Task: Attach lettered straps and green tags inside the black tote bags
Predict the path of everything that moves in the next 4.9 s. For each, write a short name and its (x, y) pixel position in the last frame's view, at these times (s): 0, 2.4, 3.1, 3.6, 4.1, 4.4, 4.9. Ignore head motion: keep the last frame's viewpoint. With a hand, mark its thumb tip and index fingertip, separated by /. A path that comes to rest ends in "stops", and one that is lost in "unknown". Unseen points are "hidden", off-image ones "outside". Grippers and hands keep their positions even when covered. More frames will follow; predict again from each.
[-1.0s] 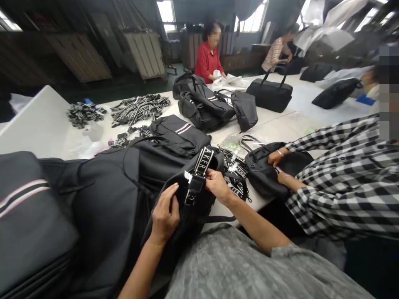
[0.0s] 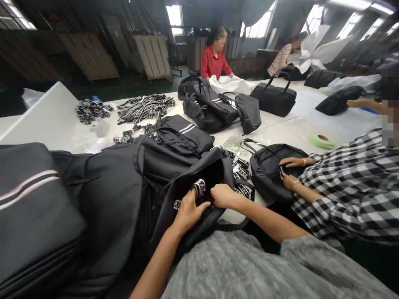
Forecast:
open black tote bag: (181, 187) (182, 172) (184, 179) (185, 186) stops
black strap with white lettering: (192, 195) hidden hidden (179, 197) (182, 192) (188, 195) (192, 194)
right hand: (214, 200)/(213, 199) (193, 172)/(197, 172) unknown

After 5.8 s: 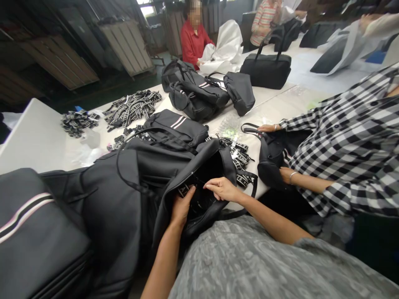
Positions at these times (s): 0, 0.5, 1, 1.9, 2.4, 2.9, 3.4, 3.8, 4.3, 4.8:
black strap with white lettering: (189, 193) (195, 200) (192, 198) (191, 195) (198, 193) (205, 192) stops
left hand: (195, 186)/(192, 183) (189, 187)/(188, 185) (198, 192)/(196, 189) (204, 194)/(203, 194) unknown

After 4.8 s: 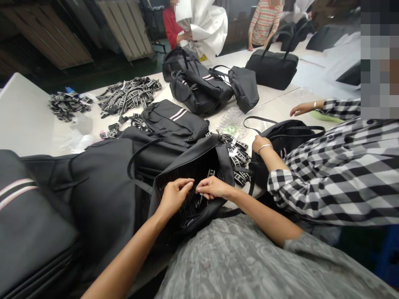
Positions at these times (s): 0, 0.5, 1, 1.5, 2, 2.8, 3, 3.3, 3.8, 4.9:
left hand: (194, 184)/(195, 181) (189, 192)/(190, 190) (193, 193)/(196, 191) (197, 203)/(198, 198) (178, 202)/(183, 201) (180, 206)/(185, 205) (174, 198)/(178, 197) (172, 199)/(175, 198) (164, 196)/(170, 185) (160, 184)/(163, 182)
right hand: (196, 191)/(197, 194) (197, 187)/(194, 187) (191, 197)/(189, 199) (195, 200)/(187, 198) (189, 192)/(180, 192) (176, 198)/(172, 198) (171, 200)/(172, 201) (169, 197)/(169, 200) (175, 195)/(177, 196) (172, 182)/(169, 183)

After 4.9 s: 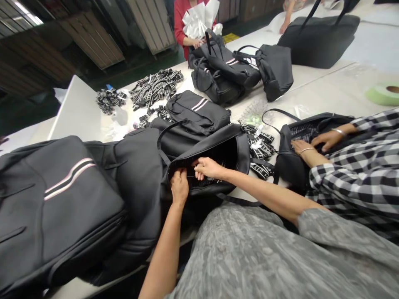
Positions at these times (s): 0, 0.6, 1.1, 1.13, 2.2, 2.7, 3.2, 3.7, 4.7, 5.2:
left hand: (184, 170)/(186, 169) (180, 166)/(180, 168) (175, 169)/(177, 169) (175, 169)/(177, 169) (177, 167)/(178, 171) (178, 167)/(179, 172) (179, 167)/(179, 173) (185, 169)/(184, 173) (179, 175)/(178, 173) (178, 174)/(178, 173)
right hand: (194, 169)/(191, 170) (182, 163)/(182, 163) (186, 167)/(185, 169) (186, 167)/(184, 169) (188, 171)/(186, 173) (187, 171)/(185, 174) (189, 172)/(186, 174) (186, 172)/(185, 175) (181, 170)/(180, 171) (180, 171)/(181, 171)

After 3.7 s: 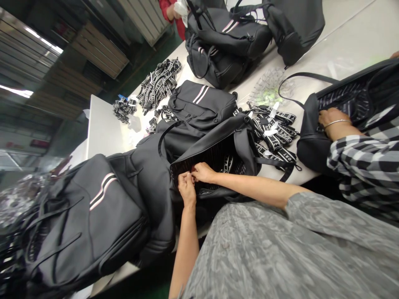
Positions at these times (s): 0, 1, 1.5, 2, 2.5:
right hand: (193, 174)/(192, 177) (188, 172)/(188, 173) (188, 172)/(189, 172) (190, 174)/(191, 170) (198, 170)/(200, 170)

